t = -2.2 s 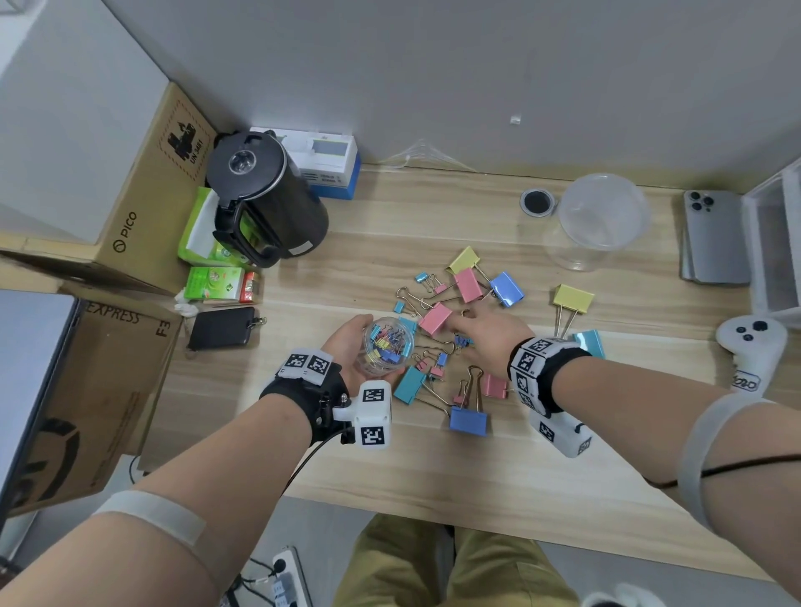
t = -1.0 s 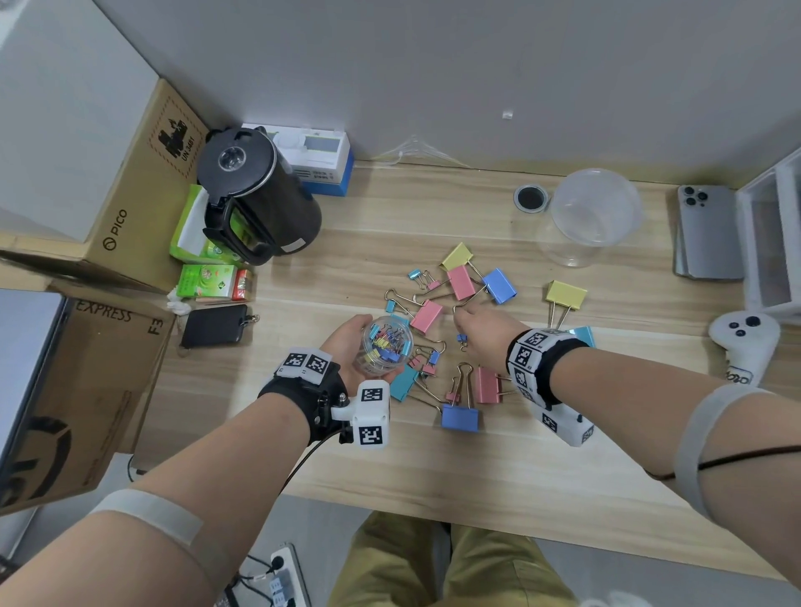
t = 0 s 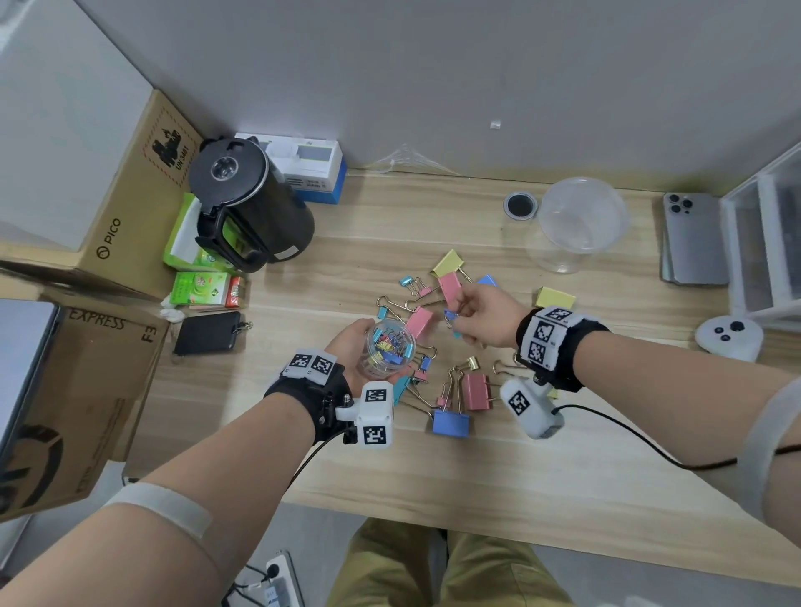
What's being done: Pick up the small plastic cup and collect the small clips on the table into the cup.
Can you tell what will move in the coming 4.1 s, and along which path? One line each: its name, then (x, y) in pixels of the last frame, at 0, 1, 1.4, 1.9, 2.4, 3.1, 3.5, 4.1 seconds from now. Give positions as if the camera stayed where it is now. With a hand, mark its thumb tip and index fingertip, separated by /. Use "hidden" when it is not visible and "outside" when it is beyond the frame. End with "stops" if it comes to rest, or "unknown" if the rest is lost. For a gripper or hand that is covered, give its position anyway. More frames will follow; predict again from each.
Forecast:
small clear plastic cup: (388, 347) (382, 352) (373, 357) (367, 360) (363, 365) (367, 361) (362, 365) (368, 350)
left hand: (380, 322)/(409, 348) (372, 330)/(403, 351) (363, 335)/(392, 356) (355, 337)/(384, 358) (350, 341)/(378, 359) (353, 336)/(382, 357) (374, 337)/(380, 344) (357, 325)/(387, 345)
right hand: (457, 323)/(454, 314) (471, 356)/(471, 350) (473, 358)/(466, 348) (462, 349)/(447, 342) (442, 400)/(450, 384) (421, 362)/(427, 356) (361, 355)/(358, 346) (395, 305)/(375, 307)

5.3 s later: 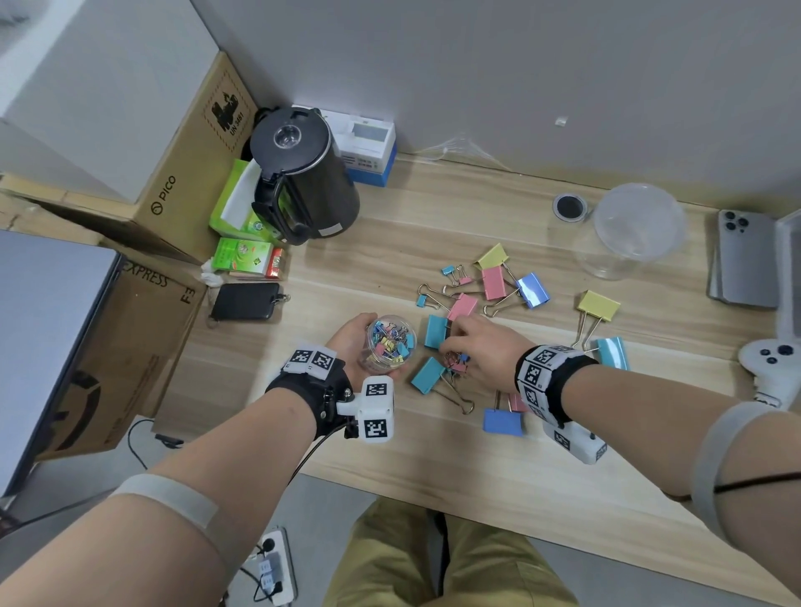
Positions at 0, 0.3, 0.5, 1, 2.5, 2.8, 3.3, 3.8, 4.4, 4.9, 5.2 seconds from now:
small clear plastic cup: (388, 343) (392, 343) (391, 343) (394, 345) (403, 338) (403, 341) (407, 345) (411, 344) (420, 332) (408, 329) (390, 334)
small blue binder clip: (462, 359) (463, 361) (463, 363) (465, 366) hidden (471, 372) (474, 373) (480, 361) (428, 328) hidden hidden
small pink binder clip: (459, 368) (464, 373) (465, 376) hidden hidden hidden hidden hidden (492, 361) (492, 361) hidden
left hand: (379, 317)/(404, 342) (381, 318)/(405, 342) (383, 317)/(407, 340) (386, 318)/(412, 343) (394, 311)/(422, 335) (394, 314)/(422, 338) (397, 318)/(419, 345) (403, 317)/(423, 342) (432, 309)/(450, 330) (411, 306)/(433, 330) (393, 303)/(414, 332)
right hand: (466, 364)/(442, 349) (470, 374)/(449, 359) (465, 401)/(439, 357) (479, 368)/(454, 364) (472, 379)/(463, 375) (469, 379)/(463, 377) (472, 382)/(468, 379) (475, 373)/(470, 369) (436, 341)/(427, 320) (488, 336)/(489, 337) (486, 363)/(481, 354)

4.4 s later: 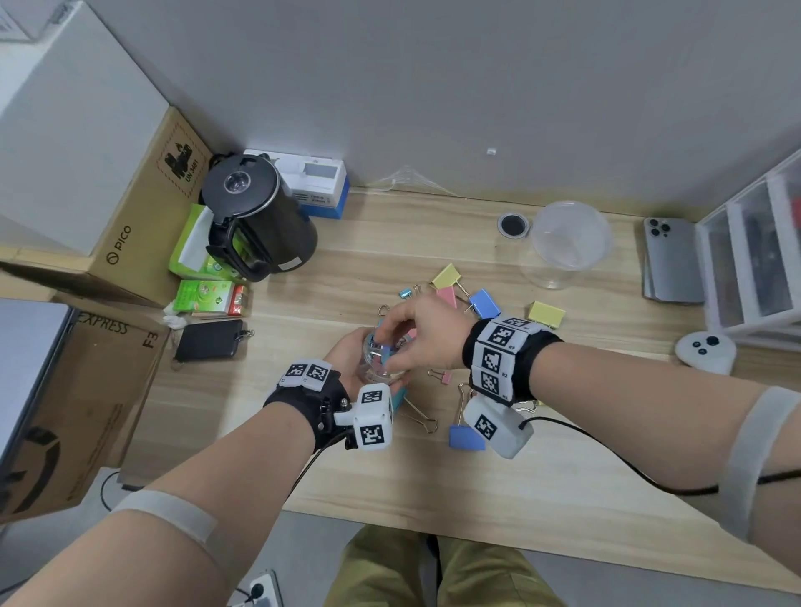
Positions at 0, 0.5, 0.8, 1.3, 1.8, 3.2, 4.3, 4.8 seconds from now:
small clear plastic cup: (377, 355) (367, 354) (350, 360) (331, 345) (337, 336) (335, 339) hidden (400, 373)
small teal binder clip: (405, 293) (405, 293) (405, 293) hidden hidden (398, 294) (394, 325) hidden
small pink binder clip: (421, 300) (421, 300) (421, 300) (390, 298) (358, 295) hidden hidden hidden
left hand: (387, 333)/(405, 351) (368, 332)/(392, 352) (351, 330)/(373, 356) (330, 315)/(352, 341) (332, 310)/(354, 328) (331, 312)/(348, 330) unknown
right hand: (389, 363)/(379, 344) (443, 354)/(445, 354) (446, 379)/(441, 371) (387, 319)/(386, 320) (352, 298)/(346, 294) (407, 294)/(394, 293) (401, 329)/(394, 318) (418, 381)/(402, 369)

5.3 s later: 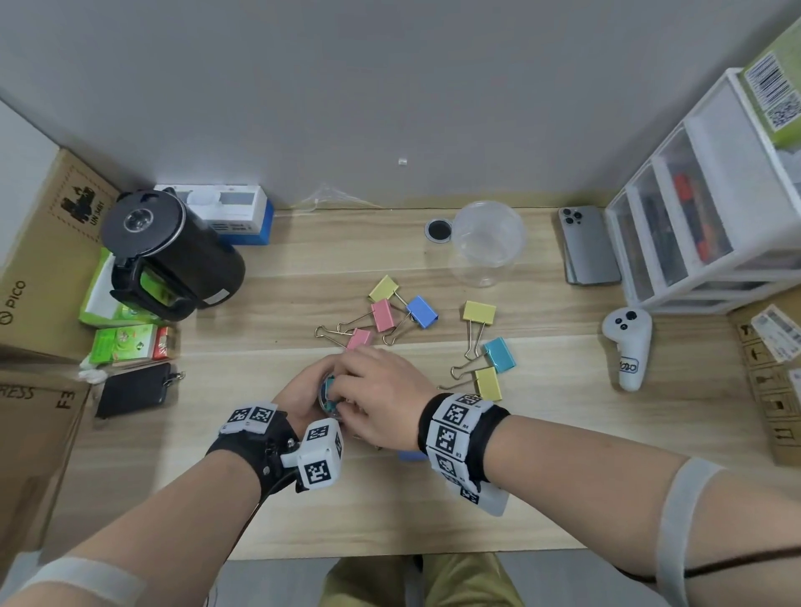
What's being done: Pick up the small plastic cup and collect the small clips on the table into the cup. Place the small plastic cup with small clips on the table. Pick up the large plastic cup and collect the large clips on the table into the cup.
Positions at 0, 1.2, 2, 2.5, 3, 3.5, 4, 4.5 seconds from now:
small clear plastic cup: (329, 394) (357, 347) (349, 326) (361, 313) (379, 247) (404, 239) (413, 244) (413, 244)
large clear plastic cup: (484, 243) (484, 243) (484, 243) (484, 243) (484, 243) (484, 243) (482, 243) (400, 302)
large clear round lid: (488, 233) (488, 233) (488, 233) (488, 233) (488, 233) (488, 233) (493, 232) (424, 293)
left hand: (352, 373)/(361, 377) (362, 314)/(394, 341) (345, 309)/(369, 318) (368, 302)/(384, 311) (330, 238)/(366, 265) (306, 255)/(342, 277) (316, 263)/(347, 285) (365, 267)/(398, 301)
right hand: (347, 401)/(341, 398) (382, 324)/(383, 340) (344, 356)/(341, 306) (341, 322)/(382, 297) (373, 263)/(390, 227) (402, 249)/(417, 225) (457, 263)/(479, 217) (401, 248)/(430, 240)

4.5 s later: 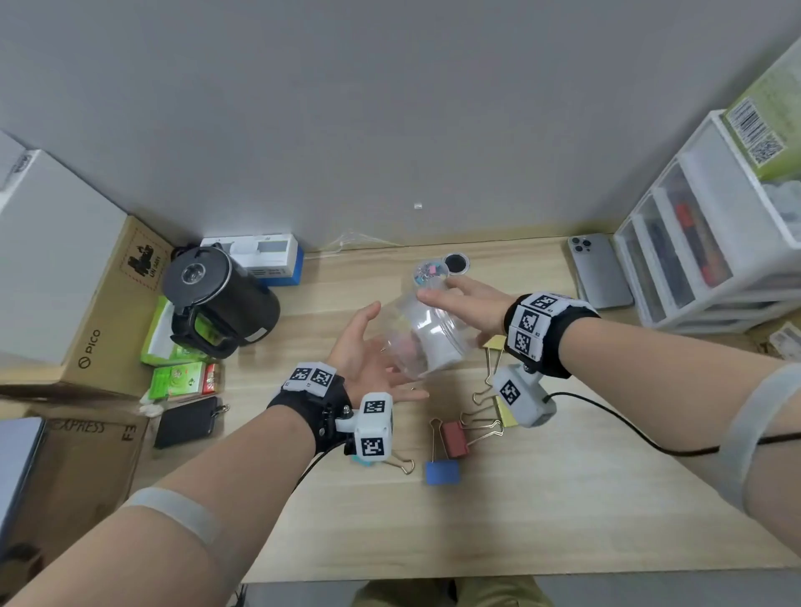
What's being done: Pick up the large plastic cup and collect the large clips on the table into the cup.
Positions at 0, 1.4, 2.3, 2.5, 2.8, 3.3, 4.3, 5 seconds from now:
large clear plastic cup: (422, 335) (409, 374) (405, 363) (409, 361) (410, 364) (415, 354) (418, 358) (411, 362)
large clear round lid: (443, 328) hidden hidden hidden hidden (582, 448) stops
large teal binder clip: (519, 381) (519, 381) (520, 360) (522, 359) (525, 344) (461, 326) (440, 359) (431, 363)
large yellow binder clip: (506, 412) (506, 412) (506, 385) (506, 380) (506, 371) (459, 345) (437, 367) (432, 367)
left hand: (389, 308)/(419, 336) (385, 351)/(412, 373) (378, 341)/(408, 365) (383, 339)/(413, 363) (385, 338)/(412, 365) (393, 328)/(419, 356) (396, 331)/(431, 361) (391, 336)/(423, 365)
right hand: (420, 291)/(446, 278) (544, 439)/(568, 390) (521, 419)/(507, 377) (522, 413)/(508, 374) (507, 391)/(502, 358) (452, 361)/(445, 320) (459, 366)/(422, 345) (431, 373)/(413, 346)

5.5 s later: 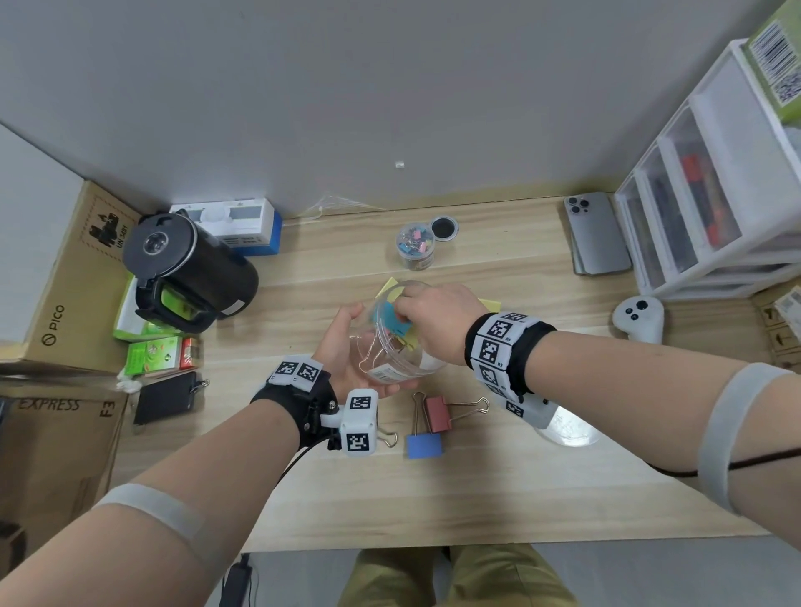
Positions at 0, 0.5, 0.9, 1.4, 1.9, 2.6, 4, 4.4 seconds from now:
large clear plastic cup: (394, 335) (393, 334) (387, 329) (386, 326) (380, 333) (367, 334) (332, 355) (323, 318)
large teal binder clip: (396, 319) (399, 325) (409, 334) (397, 342) (387, 350) (383, 346) (342, 374) (339, 335)
large yellow binder clip: (408, 339) (400, 327) (394, 316) (390, 315) (383, 323) hidden (341, 347) (331, 310)
large yellow binder clip: (491, 305) (491, 305) (485, 306) (478, 307) (473, 308) (363, 294) (317, 337) (306, 302)
large blue binder clip: (428, 311) (428, 311) (428, 311) (428, 311) (428, 311) hidden (427, 327) (412, 284)
left hand: (371, 310)/(412, 343) (374, 308)/(415, 341) (362, 306)/(405, 338) (351, 303)/(393, 328) (345, 315)/(385, 333) (346, 305)/(382, 329) (298, 343)/(344, 358) (285, 312)/(330, 322)
right hand: (425, 321)/(407, 314) (397, 344)/(385, 300) (395, 348)/(422, 327) (409, 277)/(436, 298) (472, 324)/(479, 300) (363, 313)/(355, 289) (439, 332)/(427, 317) (400, 301)/(409, 277)

